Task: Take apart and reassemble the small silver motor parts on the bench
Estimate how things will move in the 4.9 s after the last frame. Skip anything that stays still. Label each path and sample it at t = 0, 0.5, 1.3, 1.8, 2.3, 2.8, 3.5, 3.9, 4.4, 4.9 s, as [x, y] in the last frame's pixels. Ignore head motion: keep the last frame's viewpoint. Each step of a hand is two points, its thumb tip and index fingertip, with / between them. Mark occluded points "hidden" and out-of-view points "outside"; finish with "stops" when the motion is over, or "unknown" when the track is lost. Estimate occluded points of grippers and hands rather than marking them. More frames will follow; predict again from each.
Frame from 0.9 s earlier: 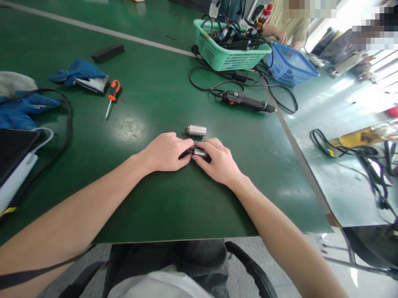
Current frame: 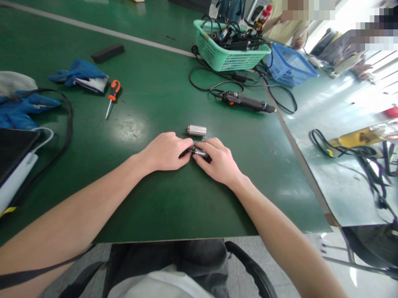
short silver motor with black end: [200, 152] [201, 152] [200, 152] [201, 151] [201, 151] [201, 151] [204, 149] [256, 144] [266, 141] [271, 140]
small dark grey block: [186, 151] [186, 152] [186, 151] [185, 151] [185, 151] [186, 151] [186, 149] [184, 148] [182, 147] [182, 143]
left hand: [189, 153]/[187, 152] [189, 152]/[186, 151] [189, 152]/[186, 151] [188, 151]/[186, 149] [188, 151]/[185, 151] [189, 152]/[185, 153] [192, 153]/[185, 148] [190, 150]/[182, 149] [187, 150]/[181, 150] [185, 143]/[183, 142]
right hand: [196, 156]/[193, 148] [197, 155]/[193, 149] [197, 155]/[193, 149] [198, 154]/[193, 148] [198, 155]/[194, 148] [198, 154]/[194, 148] [201, 158]/[192, 152] [253, 146]/[249, 140] [263, 143]/[265, 127] [192, 138]/[188, 131]

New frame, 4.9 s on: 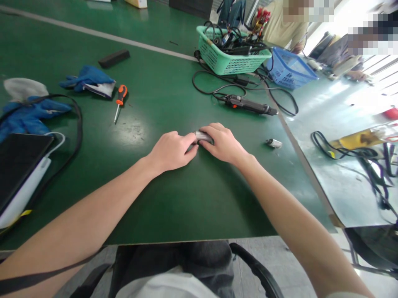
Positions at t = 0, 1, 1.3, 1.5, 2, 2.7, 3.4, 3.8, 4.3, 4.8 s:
long silver cylindrical motor: [203, 136] [207, 152] stops
right hand: [202, 141]/[197, 135] [207, 158]/[202, 147] stops

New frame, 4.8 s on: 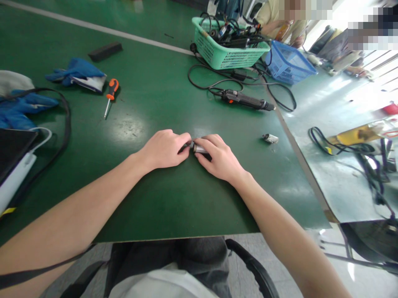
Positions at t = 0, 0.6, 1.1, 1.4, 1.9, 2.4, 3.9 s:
short silver motor with black end: [271, 138] [271, 138] [271, 138] [271, 138] [271, 138] hidden [189, 139]
long silver cylindrical motor: [201, 149] [201, 149] [201, 149] [201, 148] [199, 146] [255, 124] [197, 129]
left hand: [187, 148]/[185, 146] [188, 148]/[185, 148] [189, 148]/[186, 147] [189, 148]/[186, 148] [191, 149]/[184, 146] [190, 147]/[183, 147] [180, 139]/[191, 129]
right hand: [199, 154]/[191, 143] [199, 154]/[193, 142] [199, 154]/[193, 144] [199, 154]/[192, 143] [201, 154]/[189, 146] [250, 126]/[243, 121] [197, 147]/[194, 137]

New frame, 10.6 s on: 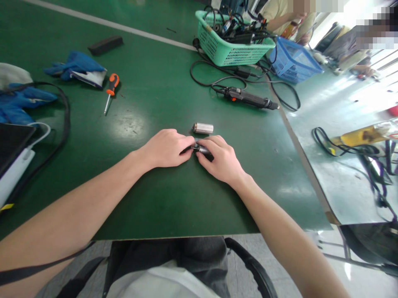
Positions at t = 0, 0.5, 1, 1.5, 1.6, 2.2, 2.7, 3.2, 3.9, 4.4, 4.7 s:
short silver motor with black end: [202, 149] [202, 148] [202, 149] [204, 146] [216, 146] [282, 146] [287, 147] stops
long silver cylindrical motor: [203, 128] [203, 128] [203, 128] [203, 128] [203, 128] [203, 128] [202, 128] [199, 148] [202, 149] stops
right hand: [200, 153]/[195, 146] [200, 153]/[195, 145] [201, 153]/[195, 145] [206, 155]/[194, 150] [220, 152]/[210, 146] [278, 149]/[275, 139] [199, 134]/[198, 123] [197, 154]/[193, 145] stops

